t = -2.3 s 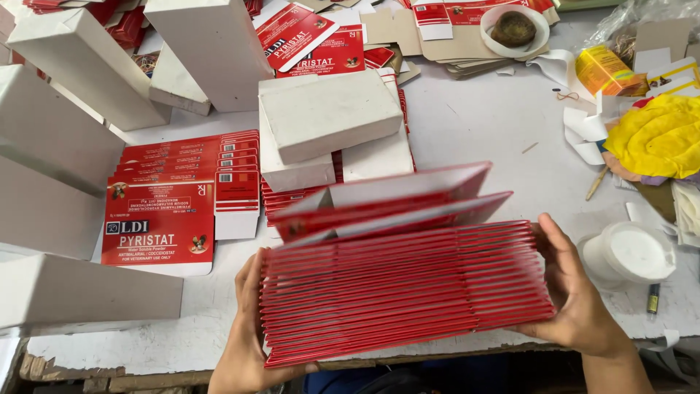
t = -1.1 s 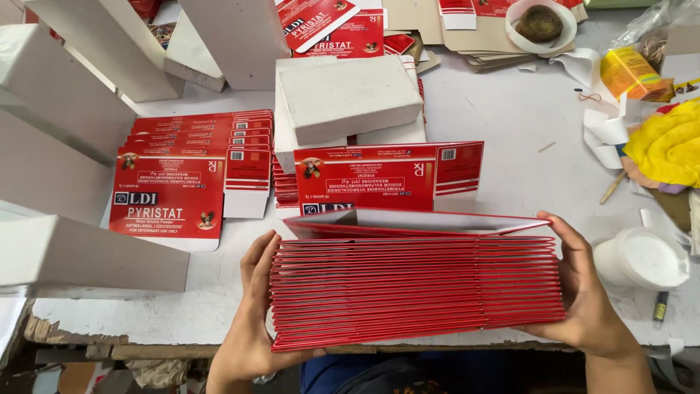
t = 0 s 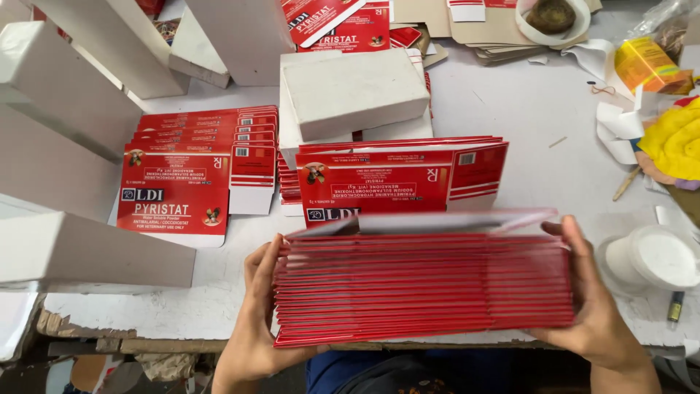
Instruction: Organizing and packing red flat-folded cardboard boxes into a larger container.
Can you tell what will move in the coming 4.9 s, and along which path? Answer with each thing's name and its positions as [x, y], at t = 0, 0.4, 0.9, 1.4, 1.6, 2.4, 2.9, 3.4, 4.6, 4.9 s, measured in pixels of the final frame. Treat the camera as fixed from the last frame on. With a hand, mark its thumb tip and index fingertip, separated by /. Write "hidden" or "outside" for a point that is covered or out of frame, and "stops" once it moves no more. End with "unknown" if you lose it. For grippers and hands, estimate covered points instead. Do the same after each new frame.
thick stack of red folded cartons: [422, 285] [419, 285] [413, 286] [415, 293] [409, 287] [405, 272] [410, 266] [406, 254] [401, 230] [401, 226]
left hand: [327, 345]/[279, 234] [328, 348]/[277, 237] [322, 328]/[269, 243] [306, 300]/[265, 244] [291, 283]/[257, 239] [323, 319]/[261, 238] [331, 325]/[266, 239] [331, 331]/[269, 247] [320, 320]/[266, 268] [318, 323]/[269, 275]
right hand: [519, 329]/[554, 224] [516, 325]/[551, 225] [513, 325]/[556, 234] [510, 334]/[548, 239] [509, 330]/[563, 238] [503, 308]/[555, 227] [498, 313]/[548, 230] [490, 319]/[541, 227] [491, 310]/[547, 241] [491, 313]/[533, 244]

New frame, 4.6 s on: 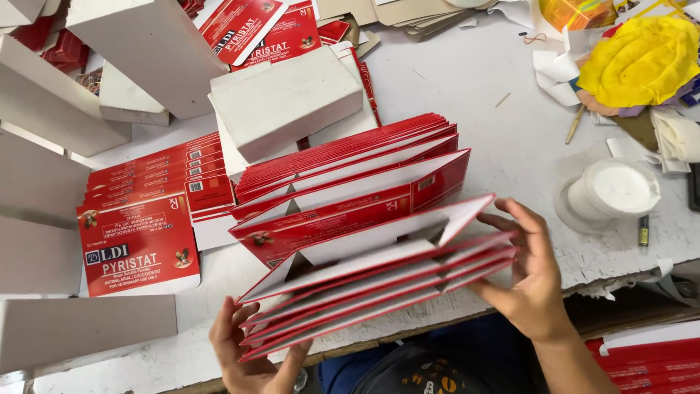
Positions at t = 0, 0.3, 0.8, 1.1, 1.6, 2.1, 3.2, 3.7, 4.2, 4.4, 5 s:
thick stack of red folded cartons: [361, 230] [360, 226] [360, 228] [341, 194] [367, 201] [443, 251] hidden hidden outside outside outside
left hand: [306, 336]/[239, 300] [303, 341]/[242, 307] [336, 373]/[225, 303] [291, 230]/[256, 202] [301, 268]/[276, 230] unknown
right hand: [464, 285]/[498, 207] [466, 288]/[487, 212] [455, 314]/[508, 201] [422, 188]/[441, 120] [468, 206]/[465, 171] [567, 298]/[587, 228] unknown

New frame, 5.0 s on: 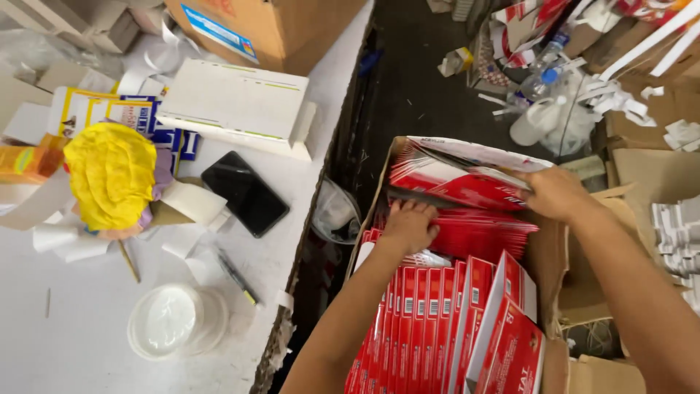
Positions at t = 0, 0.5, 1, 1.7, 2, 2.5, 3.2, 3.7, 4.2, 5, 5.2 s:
thick stack of red folded cartons: [465, 181] [462, 192] [464, 241] hidden hidden hidden hidden hidden hidden hidden hidden
fanned bundle of red folded cartons: [470, 233] [456, 228] [434, 318] hidden hidden hidden hidden hidden hidden hidden hidden
left hand: [436, 224]/[433, 208] [433, 208]/[429, 192] [337, 393]/[331, 359] outside outside outside outside outside outside outside outside
right hand: [520, 194]/[512, 175] [491, 211]/[491, 203] [468, 204]/[462, 175] outside outside outside outside unknown

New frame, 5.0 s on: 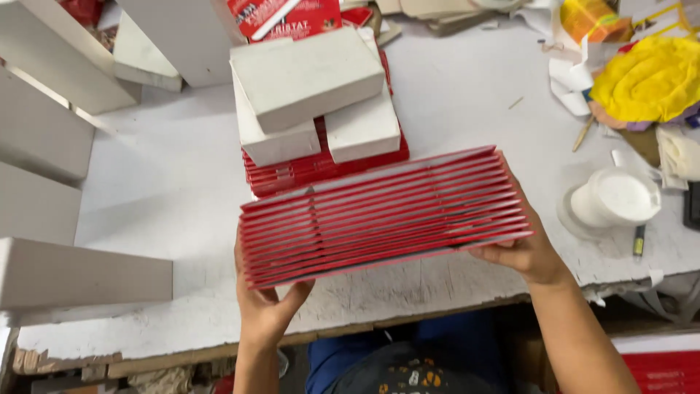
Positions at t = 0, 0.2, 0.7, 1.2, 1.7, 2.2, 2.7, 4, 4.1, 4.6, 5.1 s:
thinner stack of red folded cartons: [381, 219] [381, 230] [381, 242] [377, 251] [371, 230] [368, 226] [363, 219] [356, 205] [356, 208] [343, 205] [398, 239]
left hand: [315, 280]/[255, 221] [310, 289]/[248, 226] [317, 299]/[247, 229] [313, 302]/[240, 232] [307, 299]/[238, 232] [303, 299]/[243, 235] [302, 299]/[237, 243] [311, 316]/[225, 259] [316, 321]/[217, 256] [293, 212]/[277, 199] [293, 300]/[290, 269]
right hand: [471, 255]/[491, 161] [476, 262]/[492, 163] [474, 275]/[492, 173] [466, 280]/[493, 177] [454, 273]/[497, 178] [449, 274]/[493, 179] [450, 277]/[499, 188] [444, 292]/[510, 195] [439, 301]/[510, 191] [423, 182]/[425, 157] [505, 272]/[526, 226]

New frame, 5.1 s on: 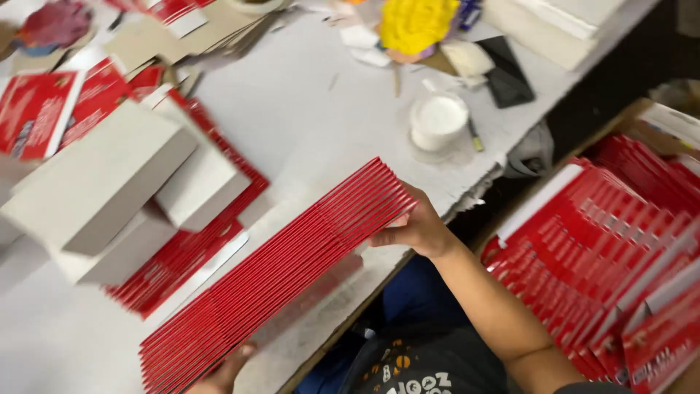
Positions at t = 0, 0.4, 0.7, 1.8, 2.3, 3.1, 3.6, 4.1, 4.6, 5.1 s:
thinner stack of red folded cartons: [279, 279] [456, 273] [535, 324] outside [697, 116] hidden hidden hidden hidden hidden
left hand: outside/[213, 373] [395, 314]/[399, 295] [474, 317]/[471, 267] [336, 247]/[320, 240] [355, 232]/[346, 215] outside outside outside outside outside
right hand: [373, 247]/[364, 198] [535, 294]/[620, 198] [580, 327]/[574, 288] [680, 173]/[690, 155] unknown

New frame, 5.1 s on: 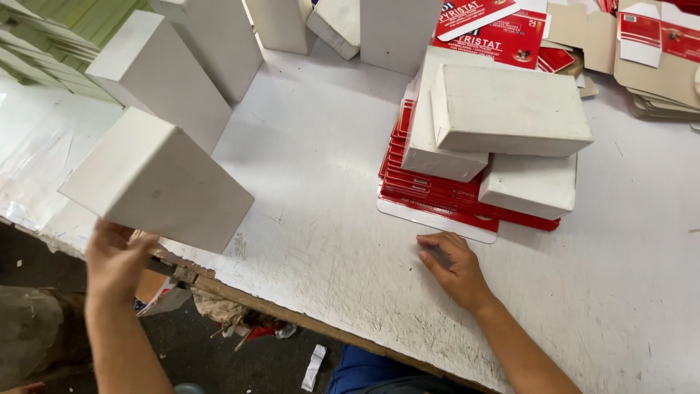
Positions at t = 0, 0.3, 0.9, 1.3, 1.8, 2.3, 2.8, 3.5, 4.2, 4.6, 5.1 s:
large white block: [159, 184] [164, 180] [164, 180] [164, 180] [164, 180] [102, 162] [116, 125] [217, 133] stops
white wrapped block: [511, 109] [511, 109] [511, 109] [511, 109] [511, 109] [511, 109] [511, 109] [529, 120] [280, 156] [287, 146] [287, 146]
white block with red tape: [441, 155] [441, 155] [441, 155] [441, 155] [441, 155] [441, 155] [441, 155] [441, 155] [441, 155] [450, 119] [413, 113]
small black cap: hidden hidden hidden [116, 129] [99, 109] hidden hidden hidden hidden hidden hidden
left hand: [174, 221]/[133, 194] [132, 173]/[132, 165] [124, 149]/[121, 147] [93, 138]/[88, 139] [159, 244]/[79, 207] [175, 213]/[87, 195] [175, 178]/[88, 159] [500, 168]/[541, 95] [302, 171]/[264, 129] [500, 136]/[460, 67] [425, 106]/[397, 61]
right hand: [421, 254]/[419, 240] [422, 251]/[420, 238] [424, 249]/[421, 237] [425, 248]/[424, 238] [428, 253]/[425, 241] [427, 250]/[426, 240] [424, 253]/[422, 241] [422, 271]/[420, 259] [416, 271]/[413, 262] [421, 274]/[418, 264] [486, 166]/[546, 128]

